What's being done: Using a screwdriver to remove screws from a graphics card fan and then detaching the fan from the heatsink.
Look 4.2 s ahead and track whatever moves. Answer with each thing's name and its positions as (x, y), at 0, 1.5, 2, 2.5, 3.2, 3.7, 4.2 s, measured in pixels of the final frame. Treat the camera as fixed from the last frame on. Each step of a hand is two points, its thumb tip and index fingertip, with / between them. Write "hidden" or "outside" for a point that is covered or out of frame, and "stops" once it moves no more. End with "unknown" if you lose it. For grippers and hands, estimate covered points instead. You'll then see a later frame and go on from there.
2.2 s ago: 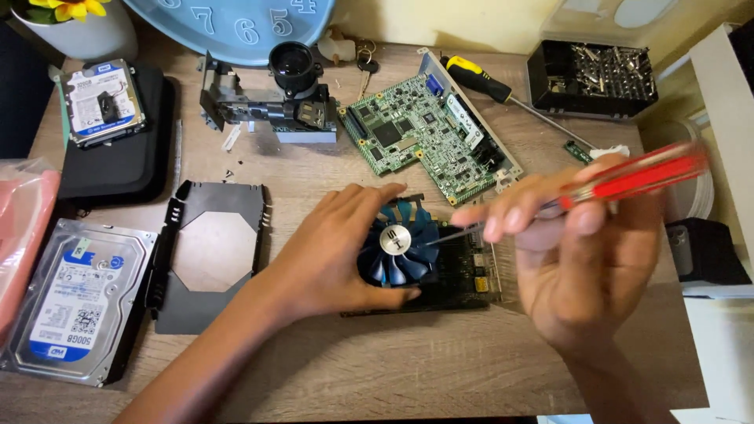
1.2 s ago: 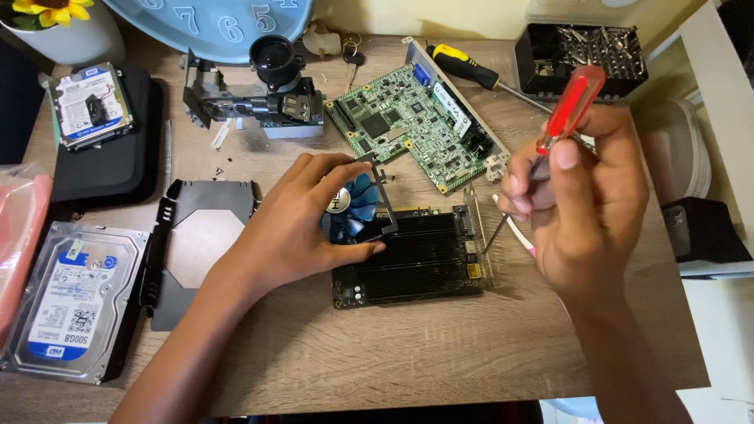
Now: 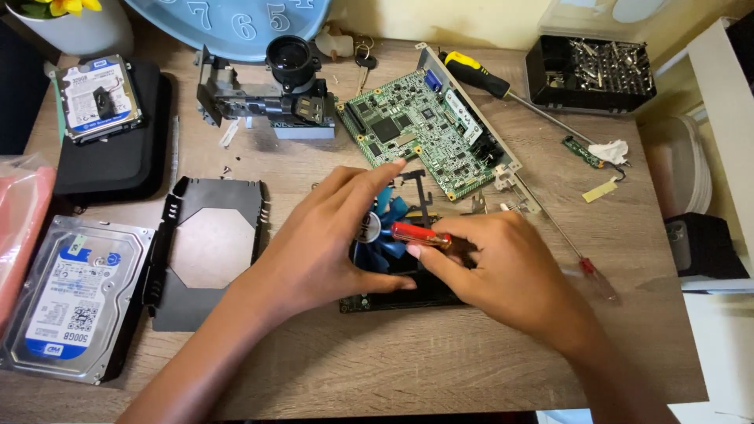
red-handled screwdriver: (443, 240) (462, 222) (499, 195) (462, 205) (474, 197) (464, 195) (460, 188)
blue cooling fan: (372, 227) (346, 210) (317, 185) (304, 178) (292, 169) (307, 183) (325, 196)
black fan mounting bracket: (408, 212) (412, 218) (451, 167) (403, 186) (414, 177) (413, 187) (416, 187)
left hand: (414, 293)/(403, 161) (392, 272)/(377, 150) (362, 198)/(353, 145) (285, 136)/(342, 142) (304, 144)/(318, 111) (283, 135)/(315, 129) (333, 172)/(322, 158)
right hand: (421, 249)/(433, 256) (441, 233)/(425, 238) (470, 196)/(468, 206) (460, 202)/(444, 192) (467, 193)/(453, 181) (463, 198)/(444, 182) (459, 192)/(445, 184)

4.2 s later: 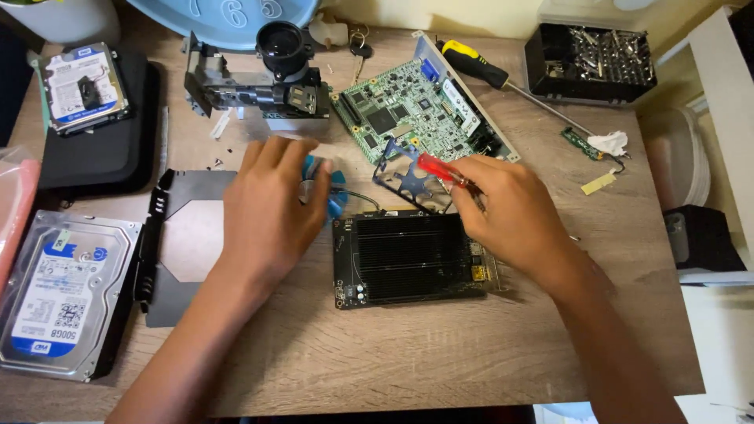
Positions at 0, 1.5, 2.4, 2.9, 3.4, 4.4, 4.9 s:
red-handled screwdriver: (457, 180) (522, 156) (620, 119) (500, 182) (497, 183) (522, 166) (489, 201)
black fan mounting bracket: (412, 179) (457, 140) (544, 71) (447, 193) (444, 192) (461, 161) (435, 207)
graphics card with black heatsink: (410, 258) (453, 282) (372, 174) (276, 176) (342, 294) (421, 292) (420, 282)
left hand: (327, 165)/(315, 150) (467, 339)/(421, 251) (322, 153)/(366, 147) (198, 264)/(207, 204) (328, 352)/(328, 254) (422, 350)/(390, 252) (422, 335)/(386, 246)
right hand: (456, 184)/(442, 176) (499, 158)/(496, 159) (582, 112)/(581, 102) (486, 192)/(492, 212) (482, 193)/(484, 211) (501, 173)/(485, 177) (487, 228)/(475, 231)

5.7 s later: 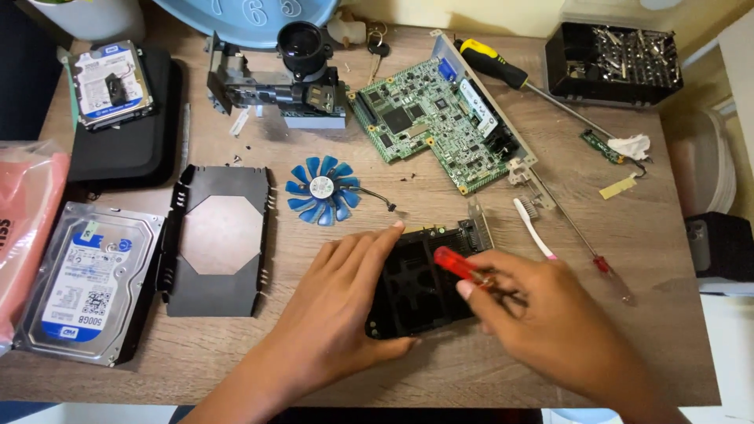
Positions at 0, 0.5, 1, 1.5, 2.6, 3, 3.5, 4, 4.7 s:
red-handled screwdriver: (476, 277) (465, 289) (472, 291) (471, 292) (485, 268) (442, 315) (496, 272) (531, 283) (541, 269)
black fan mounting bracket: (422, 280) (417, 282) (418, 285) (417, 286) (382, 263) (395, 261) (425, 271) (423, 286) (415, 285)
left hand: (415, 343)/(400, 225) (413, 339)/(403, 223) (410, 339)/(407, 229) (411, 338)/(407, 230) (324, 220)/(416, 266) (361, 237)/(419, 246) (436, 363)/(391, 227) (423, 344)/(413, 235) (417, 343)/(407, 232)
right hand: (462, 294)/(448, 281) (442, 330)/(437, 264) (451, 331)/(440, 265) (452, 331)/(441, 267) (457, 291)/(440, 263) (404, 342)/(421, 288) (454, 291)/(447, 293) (491, 296)/(489, 263) (503, 284)/(499, 263)

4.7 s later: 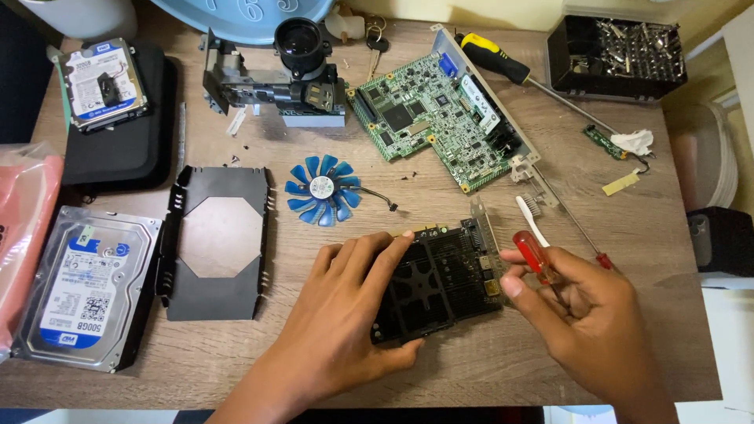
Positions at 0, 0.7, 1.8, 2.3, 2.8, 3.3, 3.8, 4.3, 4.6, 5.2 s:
red-handled screwdriver: (545, 270) (536, 272) (476, 320) (477, 311) (477, 308) (476, 310) (480, 330) (518, 299) (526, 300) (532, 320)
left hand: (422, 345)/(411, 234) (416, 346)/(407, 234) (421, 353)/(399, 238) (414, 347)/(396, 237) (391, 350)/(396, 240) (403, 350)/(398, 241) (450, 358)/(403, 250) (409, 309)/(379, 258) (404, 310)/(376, 252) (381, 281)/(381, 250)
right hand: (508, 285)/(503, 264) (505, 289)/(499, 263) (445, 336)/(436, 303) (447, 330)/(442, 306) (453, 328)/(446, 300) (452, 327)/(445, 306) (448, 340)/(446, 327) (477, 329)/(481, 314) (482, 318)/(491, 312) (486, 326)/(494, 314)

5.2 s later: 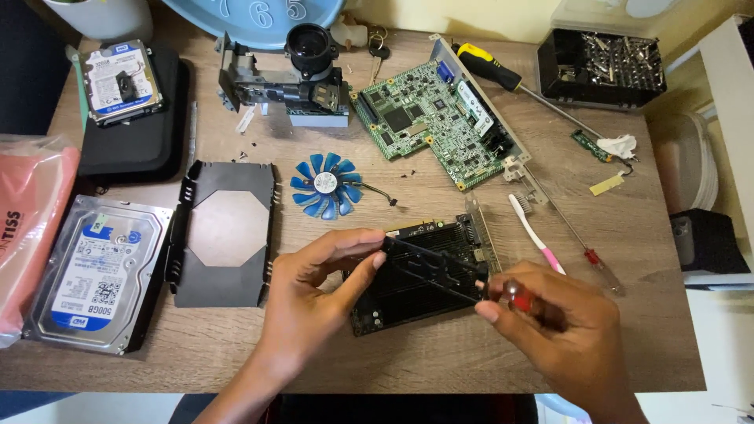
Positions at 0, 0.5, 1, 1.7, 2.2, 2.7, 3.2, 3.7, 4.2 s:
red-handled screwdriver: (523, 303) (495, 310) (468, 324) (467, 316) (473, 313) (482, 309) (482, 306) (477, 304) (474, 301)
left hand: (383, 266)/(383, 236) (385, 269)/(390, 225) (387, 264)/(396, 229) (429, 331)/(400, 230) (427, 335)/(394, 234) (418, 331)/(395, 236) (424, 328)/(392, 233) (414, 320)/(390, 229) (421, 327)/(398, 228)
right hand: (481, 309)/(487, 299) (467, 318)/(463, 293) (460, 323)/(443, 300) (448, 328)/(444, 281) (448, 330)/(449, 281) (452, 326)/(451, 295) (459, 320)/(450, 287) (458, 314)/(448, 284) (455, 313)/(445, 283)

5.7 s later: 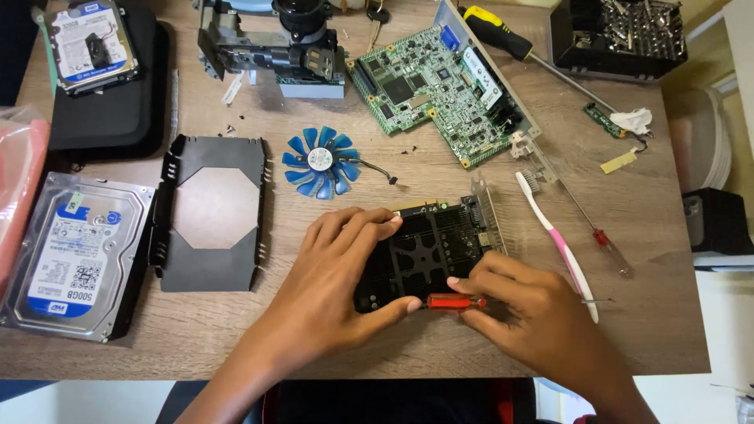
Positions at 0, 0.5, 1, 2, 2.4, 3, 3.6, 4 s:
red-handled screwdriver: (477, 302) (470, 296) (454, 322) (542, 218) (452, 186) (442, 205) (452, 244) (451, 251)
black fan mounting bracket: (421, 256) (419, 255) (421, 256) (440, 273) (426, 254) (416, 259) (418, 267) (419, 269)
left hand: (420, 303)/(402, 224) (419, 303)/(399, 223) (420, 301)/(402, 223) (439, 343)/(440, 338) (442, 324)/(429, 261) (417, 321)/(393, 211) (407, 318)/(394, 215) (404, 318)/(394, 218)
right hand: (457, 310)/(447, 282) (447, 316)/(444, 269) (455, 310)/(443, 294) (504, 232)/(467, 214) (427, 212)/(416, 208) (424, 230)/(409, 214) (439, 322)/(420, 208) (441, 314)/(421, 213)

